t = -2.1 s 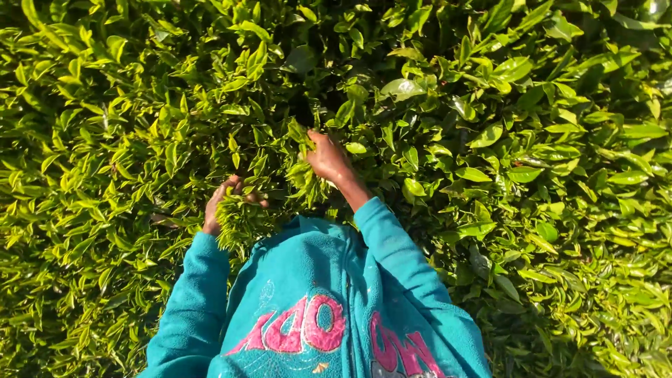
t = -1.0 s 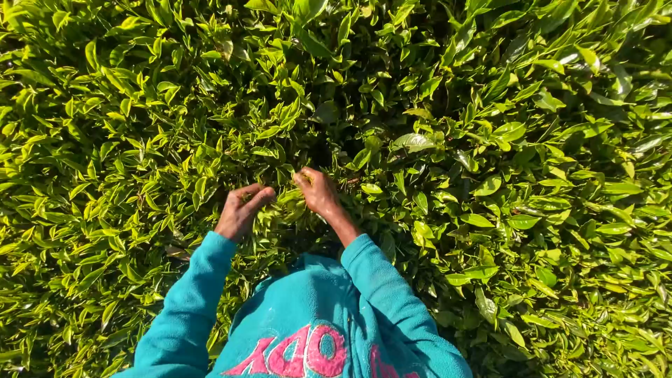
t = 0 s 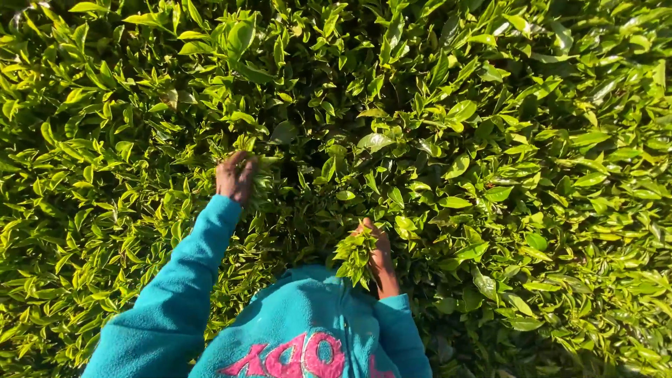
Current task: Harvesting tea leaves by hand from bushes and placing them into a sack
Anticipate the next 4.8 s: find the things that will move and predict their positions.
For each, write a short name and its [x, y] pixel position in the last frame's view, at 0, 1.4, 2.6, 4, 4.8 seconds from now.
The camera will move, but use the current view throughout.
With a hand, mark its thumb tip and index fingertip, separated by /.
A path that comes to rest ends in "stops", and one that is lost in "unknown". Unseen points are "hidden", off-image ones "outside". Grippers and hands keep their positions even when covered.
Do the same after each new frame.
bunch of tea leaves: [255, 171] [322, 211] [453, 147] [464, 154] [485, 140]
bunch of tea leaves: [355, 255] [415, 321] [444, 376] [450, 354] [456, 347]
left hand: [255, 156]/[256, 158] [341, 189]/[346, 195] [472, 133]/[466, 139] [477, 125]/[467, 135] [488, 124]/[480, 121]
right hand: [361, 232]/[359, 220] [445, 308]/[434, 313] [470, 370]/[460, 369] [481, 354]/[469, 346] [492, 343]/[477, 341]

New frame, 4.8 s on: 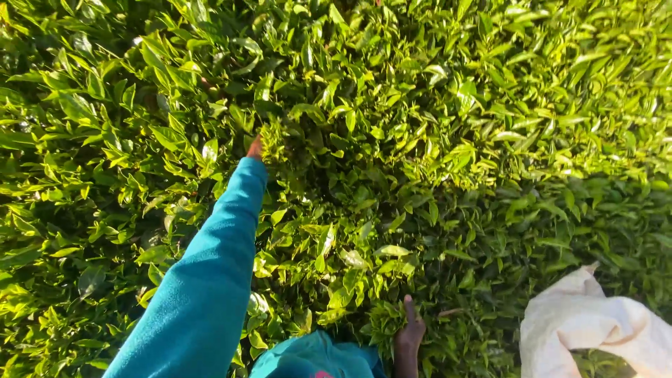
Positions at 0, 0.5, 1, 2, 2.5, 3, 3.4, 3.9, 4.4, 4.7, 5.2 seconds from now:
bunch of tea leaves: [277, 145] [267, 145] [283, 187] [297, 149] [318, 176] [359, 182] [356, 213] [297, 209] [292, 265] [326, 316] [319, 345]
bunch of tea leaves: [384, 323] [384, 325] [384, 332] [377, 330] [370, 325] [365, 339] [388, 368] [393, 366] [397, 306] [411, 259] [420, 291]
left hand: [261, 135]/[263, 134] [230, 131]/[243, 145] [261, 170]/[266, 165] [297, 127]/[300, 131] [332, 162]/[321, 139] [366, 169]/[385, 147] [382, 190]/[396, 202] [322, 195]/[325, 200] [322, 242]/[320, 239] [349, 310]/[358, 282] [350, 316]/[347, 317]
right hand: [408, 296]/[400, 303] [406, 299]/[402, 299] [408, 306]/[399, 310] [400, 308]/[397, 327] [394, 303]/[394, 329] [392, 316]/[388, 318] [417, 343]/[403, 350] [425, 354]/[409, 354] [424, 282]/[423, 274] [425, 245]/[419, 247] [440, 278]/[450, 271]

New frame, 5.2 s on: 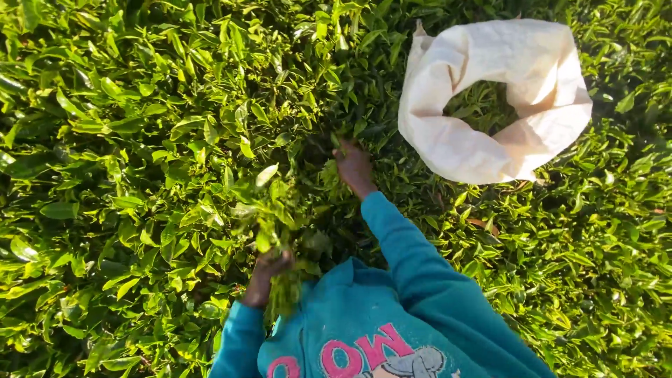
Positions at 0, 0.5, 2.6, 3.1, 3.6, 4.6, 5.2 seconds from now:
white sack: [494, 101] [494, 101] [288, 82] [264, 90] [246, 97] [246, 97] hidden
bunch of tea leaves: [284, 289] [309, 269] hidden hidden hidden hidden hidden
bunch of tea leaves: [333, 176] [383, 233] hidden hidden hidden hidden hidden
left hand: [288, 248]/[290, 250] [316, 238]/[318, 226] [67, 156]/[80, 110] [187, 339]/[174, 337] [203, 373]/[216, 376] outside outside
right hand: [335, 153]/[341, 139] [358, 202]/[350, 190] unknown

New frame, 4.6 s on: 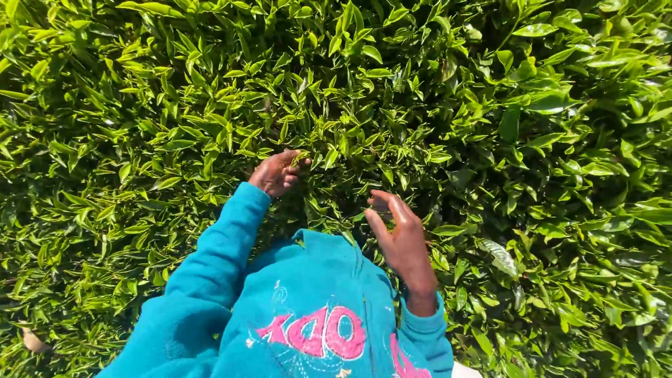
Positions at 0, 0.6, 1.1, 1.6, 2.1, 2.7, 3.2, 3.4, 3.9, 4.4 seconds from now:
small bunch of tea shoots: [297, 163] [280, 188] [297, 155] [277, 175] [265, 174] [246, 154] [231, 188] [272, 202] [260, 201] [181, 91]
small bunch of tea shoots: hidden [348, 160] [385, 179] [327, 132] [285, 142] [258, 149] [261, 135] [241, 138] [229, 82] [229, 91]
left hand: [300, 150]/[298, 158] [265, 174]/[277, 173] [292, 144]/[293, 143] [257, 165]/[270, 163] [249, 159]/[258, 160] [241, 134]/[248, 152] [230, 176]/[238, 187] [269, 196]/[271, 206] [254, 186]/[259, 194] [174, 78]/[180, 86]
right hand: [365, 210]/[370, 192] [355, 161]/[348, 169] [370, 175]/[365, 159] [313, 113]/[325, 132] [276, 122]/[274, 136] [252, 131]/[257, 145] [253, 135]/[267, 137] [234, 127]/[247, 136] [217, 62]/[222, 80] [226, 67]/[226, 83]

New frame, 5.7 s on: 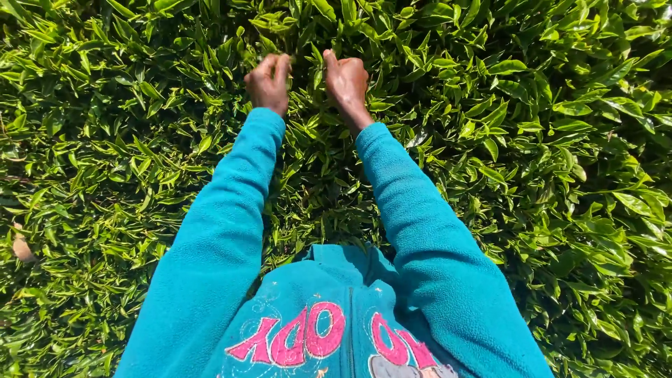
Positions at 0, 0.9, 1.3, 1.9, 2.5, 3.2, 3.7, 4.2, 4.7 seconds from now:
small bunch of tea shoots: [284, 80] [291, 71] [306, 45] [317, 68] [288, 137] [293, 115] outside outside outside
small bunch of tea shoots: [328, 82] [351, 76] [337, 72] [347, 72] [335, 64] [354, 52] outside outside [367, 23]
left hand: [293, 65]/[290, 77] [308, 57]/[308, 65] [298, 20]/[308, 30] [331, 71]/[331, 69] [295, 129]/[299, 144] [288, 86]/[294, 115] outside outside outside
right hand: [326, 50]/[329, 81] [358, 51]/[352, 55] [333, 62]/[336, 66] [360, 48]/[354, 56] [339, 39]/[325, 44] [369, 16]/[359, 21] outside outside outside/[371, 17]

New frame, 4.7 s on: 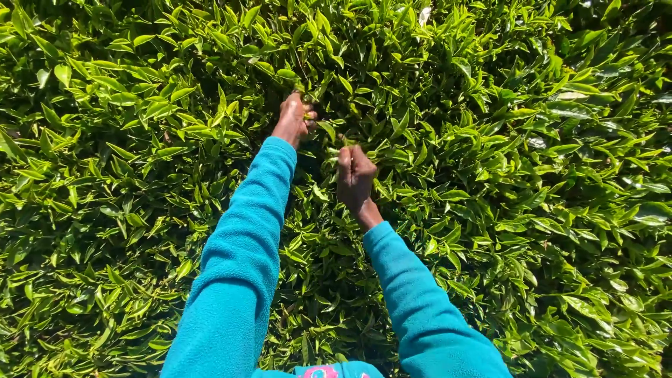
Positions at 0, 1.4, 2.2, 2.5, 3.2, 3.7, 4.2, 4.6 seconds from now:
small bunch of tea shoots: [308, 111] [215, 118] [191, 125] [205, 124] [213, 134] [217, 122] [142, 82] [162, 105]
small bunch of tea shoots: [335, 160] [334, 265] [360, 282] [360, 284] [364, 288] [363, 293] stops
left hand: [302, 93]/[309, 100] [208, 104]/[209, 105] [203, 111]/[184, 126] [203, 110]/[203, 114] [217, 141]/[204, 128] [232, 111]/[218, 113] [159, 69]/[159, 75] [169, 97]/[164, 101]
right hand: [345, 145]/[338, 155] [341, 242]/[332, 256] [369, 259]/[357, 270] [369, 262]/[357, 275] [372, 267]/[359, 279] [371, 272]/[357, 286] stops

